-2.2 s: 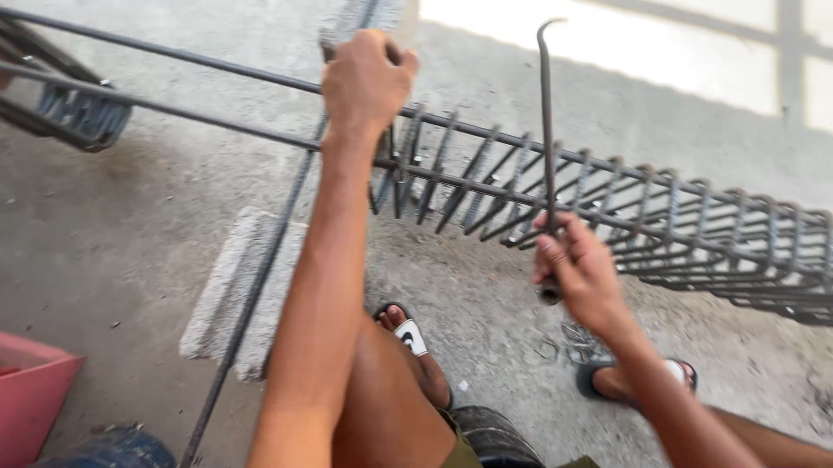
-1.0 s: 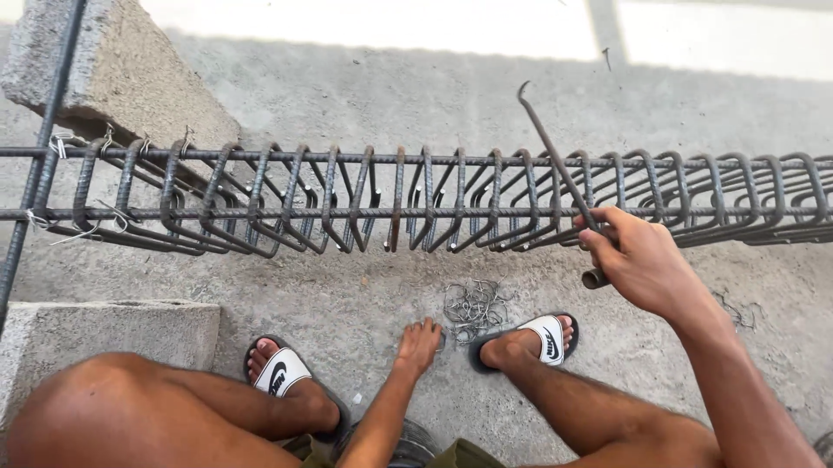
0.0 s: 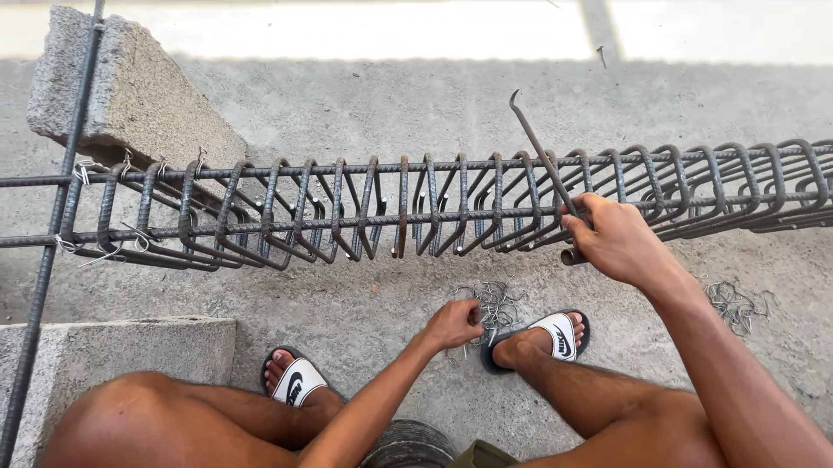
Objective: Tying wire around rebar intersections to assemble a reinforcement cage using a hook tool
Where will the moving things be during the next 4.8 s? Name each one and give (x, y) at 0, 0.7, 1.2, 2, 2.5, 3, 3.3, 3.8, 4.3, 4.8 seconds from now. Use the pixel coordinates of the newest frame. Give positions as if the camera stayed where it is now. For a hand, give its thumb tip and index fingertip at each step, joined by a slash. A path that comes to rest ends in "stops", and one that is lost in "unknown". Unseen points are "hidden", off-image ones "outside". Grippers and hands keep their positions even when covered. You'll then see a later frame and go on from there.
metal rebar tying hook tool: (549, 169) (535, 173) (527, 165) stops
short piece of silver tie wire: (469, 335) (503, 273) (475, 243) (470, 232) (465, 223) (465, 222) (464, 232) (463, 229) (465, 238) (470, 244)
left hand: (480, 330)/(476, 324) (487, 289)/(479, 284) (456, 264)/(452, 258) (461, 254)/(456, 248) (460, 241)/(466, 242) (458, 227)/(467, 241) (458, 234)/(463, 250) (451, 236)/(455, 260) (450, 242)/(451, 278) (460, 240)/(432, 280)
right hand: (565, 226)/(563, 216) (549, 236)/(550, 193) (538, 227)/(543, 186) (482, 239)/(480, 226) (476, 233)/(468, 238) (464, 240)/(469, 270) (462, 246)/(476, 286) (469, 249)/(492, 258) (480, 244)/(494, 241) (480, 248)/(474, 243)

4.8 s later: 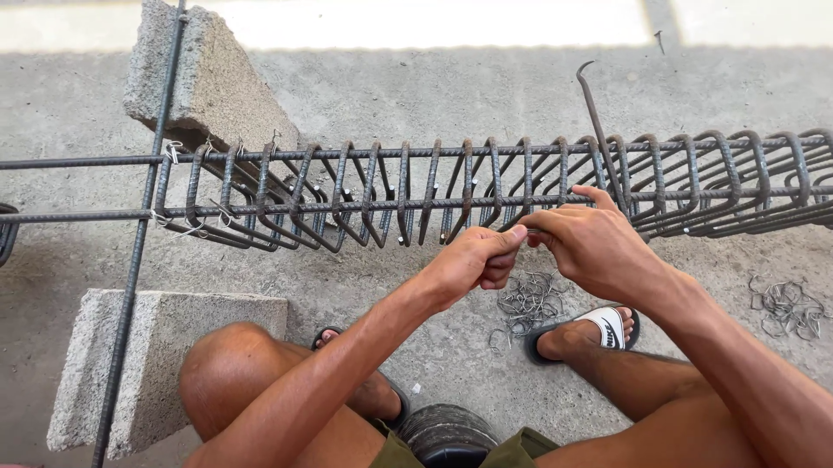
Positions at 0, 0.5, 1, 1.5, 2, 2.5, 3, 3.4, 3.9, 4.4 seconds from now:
short piece of silver tie wire: (528, 231) (532, 265) (533, 262) (537, 275) (516, 246) (516, 233) (515, 230) (514, 219) (519, 232) (531, 239)
left hand: (519, 227)/(490, 266) (526, 261)/(489, 281) (523, 259)/(482, 278) (528, 272)/(483, 293) (507, 249)/(482, 270) (511, 227)/(519, 221) (506, 226)/(506, 225) (505, 219)/(509, 215) (509, 232)/(509, 237) (520, 250)/(519, 251)
right hand: (538, 236)/(530, 230) (546, 266)/(560, 279) (543, 269)/(538, 280) (543, 276)/(584, 298) (526, 255)/(540, 265) (527, 249)/(530, 243) (527, 236)/(533, 233) (540, 216)/(533, 220) (556, 229)/(536, 232) (570, 244)/(541, 242)

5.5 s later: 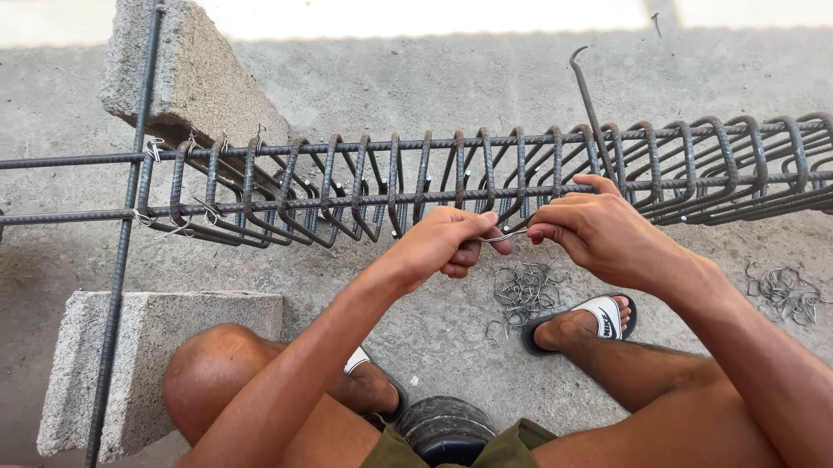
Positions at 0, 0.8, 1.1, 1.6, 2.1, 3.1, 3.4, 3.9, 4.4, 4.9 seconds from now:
short piece of silver tie wire: (509, 235) (495, 234) (490, 218) (483, 217) (491, 222) (491, 216) (497, 217) (486, 200) (505, 216) (498, 222)
left hand: (492, 219)/(504, 250) (492, 211)/(459, 246) (481, 197)/(456, 241) (471, 199)/(449, 242) (472, 211)/(460, 256) (458, 211)/(440, 251) (463, 219)/(451, 262) (438, 203)/(425, 242) (466, 217)/(451, 258) (460, 218)/(439, 255)
right hand: (538, 230)/(547, 241) (512, 241)/(528, 238) (498, 215)/(529, 224) (495, 212)/(518, 213) (507, 204)/(527, 210) (532, 214)/(530, 202) (540, 195)/(528, 199) (547, 213)/(541, 176) (566, 194)/(553, 202) (570, 203)/(542, 209)

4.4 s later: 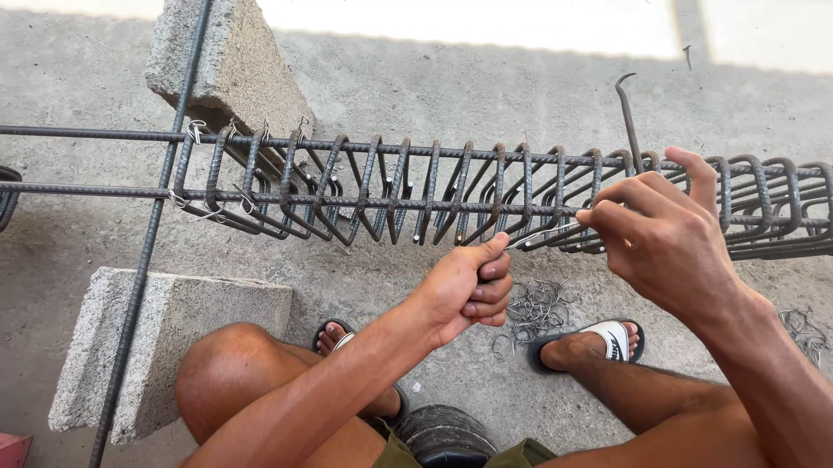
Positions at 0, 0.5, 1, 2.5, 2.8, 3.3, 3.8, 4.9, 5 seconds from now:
short piece of silver tie wire: (538, 234) (529, 240) (517, 241) (323, 212) (319, 212) stops
left hand: (497, 232)/(480, 272) (491, 231)/(468, 267) (485, 229)/(457, 266) (298, 159)/(305, 167) (294, 167)/(306, 176) (289, 164)/(304, 172) (284, 174)/(292, 179) (291, 188)/(289, 186) (293, 185)/(289, 185)
right hand: (601, 218)/(588, 225) (604, 228)/(575, 230) (592, 235)/(557, 232) (323, 228)/(330, 223) (316, 226)/(324, 221) (327, 220)/(316, 238) (326, 221)/(324, 248) (319, 217)/(313, 241) (322, 222)/(311, 242)

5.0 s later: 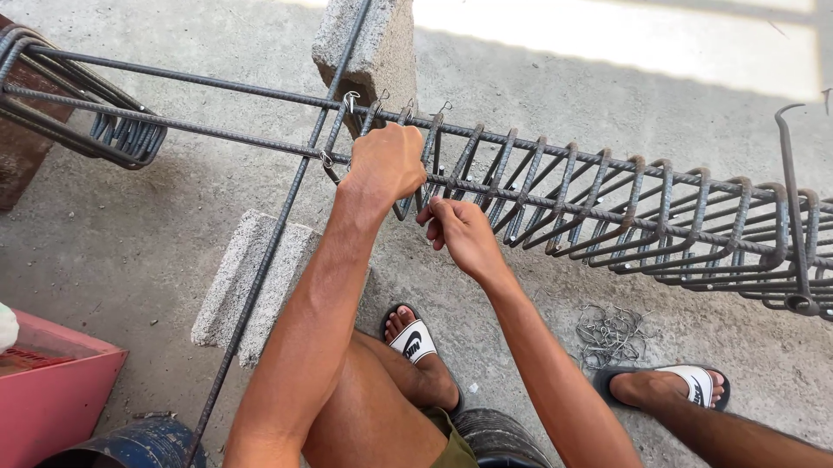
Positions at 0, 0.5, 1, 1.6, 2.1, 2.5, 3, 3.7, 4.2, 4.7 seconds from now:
metal rebar tying hook tool: (794, 207) (794, 207) (794, 207) (794, 207) (794, 207) (794, 207) (794, 207) (794, 207) (797, 208) (606, 236)
short piece of silver tie wire: (428, 190) (426, 185) (425, 181) (426, 187) (426, 191) (421, 169) hidden hidden hidden hidden
left hand: (409, 166)/(402, 166) (412, 163)/(401, 165) (411, 161)/(404, 165) (411, 167)/(404, 169) (424, 173)/(406, 172) (423, 178)/(401, 177) (416, 164)/(403, 163) (420, 156)/(410, 161) (432, 165)/(409, 164) (429, 163)/(410, 162)
right hand: (436, 204)/(420, 222) (430, 209)/(424, 195) (435, 196)/(421, 191) (430, 176)/(421, 171) (420, 162)/(436, 148) (425, 165)/(435, 150) (652, 195)/(657, 190) (767, 260)/(802, 243) (790, 242)/(804, 234) (686, 274)/(685, 258)

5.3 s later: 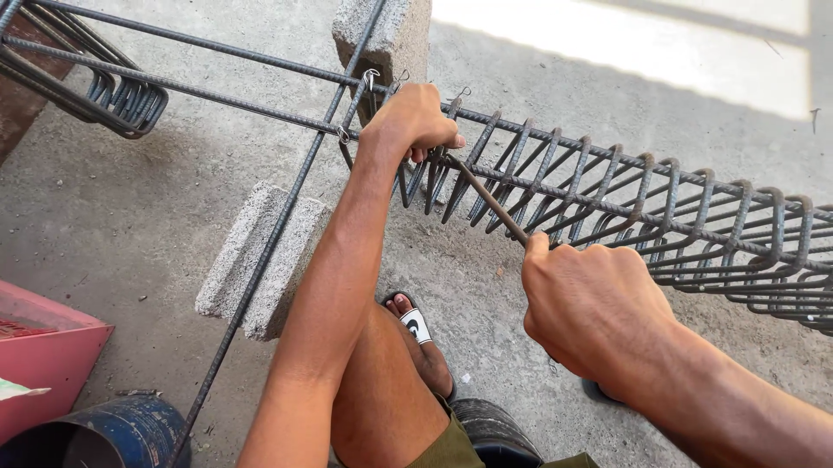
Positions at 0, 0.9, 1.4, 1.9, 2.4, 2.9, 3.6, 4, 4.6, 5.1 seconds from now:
metal rebar tying hook tool: (508, 221) (471, 194) (453, 227) (469, 242) (480, 243) (478, 250) (475, 252) (473, 255) (456, 275) (447, 287)
left hand: (460, 144)/(433, 143) (460, 148)/(433, 140) (455, 140)/(435, 137) (452, 134)/(434, 134) (449, 130)/(436, 132) (446, 130)/(434, 130) (442, 132)/(430, 129) (451, 148)/(426, 146) (440, 163)/(424, 141) (436, 160)/(431, 145)
right hand: (546, 291)/(550, 230) (547, 243)/(583, 272) (520, 288)/(530, 246) (505, 301)/(507, 269) (503, 308)/(498, 274) (488, 320)/(480, 286) (502, 310)/(476, 285) (508, 315)/(481, 289) (488, 326)/(463, 302) (481, 335)/(455, 311)

